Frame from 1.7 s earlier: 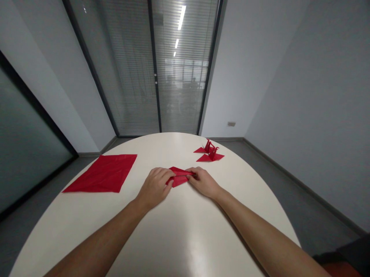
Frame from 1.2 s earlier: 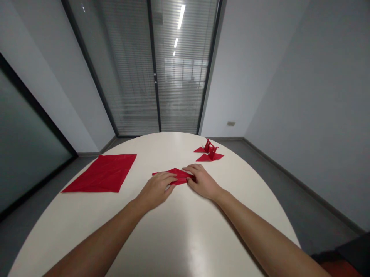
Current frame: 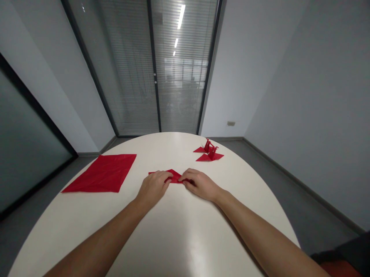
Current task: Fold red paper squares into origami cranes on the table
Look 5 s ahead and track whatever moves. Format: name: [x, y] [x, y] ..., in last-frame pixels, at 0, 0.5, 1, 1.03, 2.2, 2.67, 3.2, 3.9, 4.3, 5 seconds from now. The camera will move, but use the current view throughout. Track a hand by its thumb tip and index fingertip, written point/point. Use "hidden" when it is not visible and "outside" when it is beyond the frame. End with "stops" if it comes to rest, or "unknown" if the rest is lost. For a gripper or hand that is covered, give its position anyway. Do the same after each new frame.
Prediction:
partly folded red paper crane: [174, 176] [173, 176] [175, 179] [175, 179] [181, 182] stops
left hand: [168, 179]/[173, 178] [167, 179]/[171, 180] [172, 183]/[175, 180] [172, 183]/[175, 180] [176, 194]/[181, 190] [176, 196]/[185, 188] [176, 196]/[185, 193] [182, 194]/[184, 194] [183, 200]/[184, 192] [179, 198]/[185, 190]
right hand: [186, 182]/[178, 182] [184, 186]/[177, 188] [184, 192]/[172, 194] [185, 190]/[173, 192] [187, 182]/[180, 177] [187, 180]/[184, 179] [187, 176]/[186, 176] [186, 179]/[185, 179] [187, 179]/[185, 178] [186, 179]/[184, 175]

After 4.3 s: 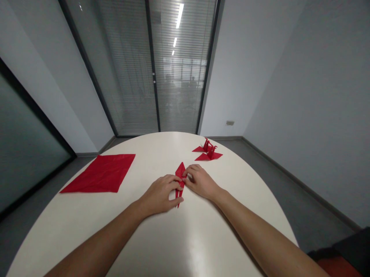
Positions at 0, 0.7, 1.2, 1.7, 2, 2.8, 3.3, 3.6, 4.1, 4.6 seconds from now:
partly folded red paper crane: [181, 182] [181, 181] [180, 180] [180, 180] [179, 181] [177, 188] stops
left hand: [182, 200]/[183, 192] [177, 198]/[184, 190] [177, 191]/[182, 187] [174, 188]/[181, 184] [170, 181]/[174, 173] [172, 184]/[174, 185] [169, 187]/[173, 188] [173, 185]/[172, 189] [173, 187]/[175, 180] [174, 188]/[176, 178]
right hand: [185, 179]/[183, 178] [185, 179]/[182, 174] [184, 179]/[180, 171] [183, 180]/[183, 163] [183, 180]/[182, 176] [179, 185]/[177, 182] [183, 188]/[177, 184] [183, 185]/[178, 187] [180, 190]/[177, 179] [180, 187]/[177, 175]

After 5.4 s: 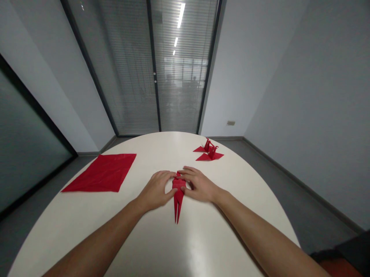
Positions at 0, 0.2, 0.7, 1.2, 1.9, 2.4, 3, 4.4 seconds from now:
partly folded red paper crane: [179, 190] [179, 189] [178, 181] [177, 173] [179, 170] [176, 173] stops
left hand: [176, 188]/[178, 177] [175, 187]/[177, 180] [173, 177]/[174, 176] [170, 177]/[173, 176] [169, 176]/[174, 166] [168, 175]/[168, 166] [169, 176]/[172, 171] [178, 174]/[172, 172]
right hand: [183, 189]/[175, 177] [183, 188]/[176, 180] [182, 179]/[180, 171] [185, 177]/[182, 176] [185, 176]/[180, 171] [184, 175]/[181, 166] [187, 170]/[185, 169] [184, 172]/[181, 169]

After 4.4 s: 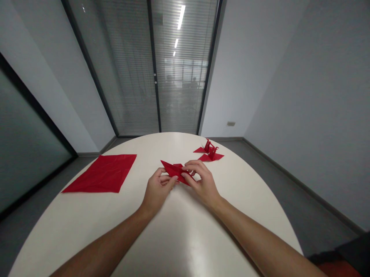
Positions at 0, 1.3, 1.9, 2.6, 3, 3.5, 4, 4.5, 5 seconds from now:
partly folded red paper crane: [176, 172] [176, 172] [177, 171] [176, 172] [178, 177] [178, 177] [179, 177] [178, 180] [180, 182]
left hand: [179, 176]/[173, 174] [175, 175]/[173, 172] [175, 174]/[174, 168] [178, 177]/[174, 169] [176, 176]/[174, 169] [176, 173]/[171, 165] [175, 173]/[167, 166] stops
right hand: [185, 173]/[181, 170] [182, 176]/[181, 173] [181, 178]/[181, 173] [181, 178]/[177, 172] [181, 176]/[179, 170] [180, 177]/[183, 166] [181, 175]/[182, 166] [179, 181]/[183, 172] [179, 176]/[180, 174]

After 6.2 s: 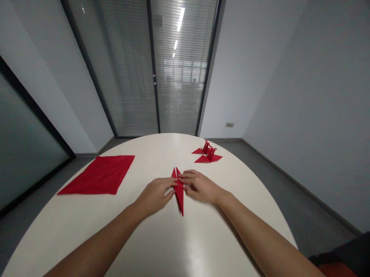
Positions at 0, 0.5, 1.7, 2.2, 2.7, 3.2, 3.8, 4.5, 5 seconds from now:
partly folded red paper crane: [179, 187] [176, 189] [174, 184] [175, 182] [176, 183] [178, 181] [177, 177] [176, 187] [178, 189]
left hand: [174, 190]/[181, 185] [173, 184]/[176, 187] [176, 190]/[175, 185] [175, 189]/[174, 188] [173, 188]/[176, 186] [169, 184]/[173, 183] [169, 179]/[171, 178] [166, 179]/[169, 175] [169, 188]/[177, 184]
right hand: [185, 189]/[174, 184] [180, 184]/[179, 186] [182, 189]/[174, 187] [180, 191]/[177, 189] [179, 188]/[177, 185] [179, 185]/[177, 180] [183, 177]/[183, 174] [177, 179]/[177, 174] [181, 183]/[177, 183]

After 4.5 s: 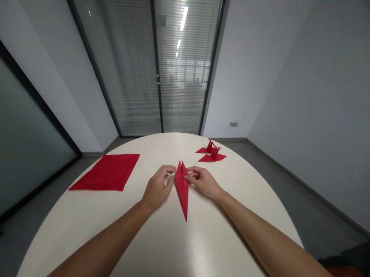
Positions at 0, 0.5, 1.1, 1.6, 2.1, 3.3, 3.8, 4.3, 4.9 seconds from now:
left hand: [172, 176]/[176, 172] [175, 185]/[183, 181] [174, 187]/[182, 186] [176, 184]/[178, 184] [177, 184]/[182, 177] [181, 187]/[180, 185] [174, 185]/[180, 182] [174, 182]/[179, 177] [175, 182]/[180, 179]
right hand: [183, 176]/[182, 172] [186, 180]/[183, 180] [189, 190]/[185, 187] [184, 183]/[185, 185] [187, 182]/[188, 183] [184, 190]/[177, 178] [185, 185]/[180, 174] [188, 180]/[183, 177] [189, 178]/[185, 178]

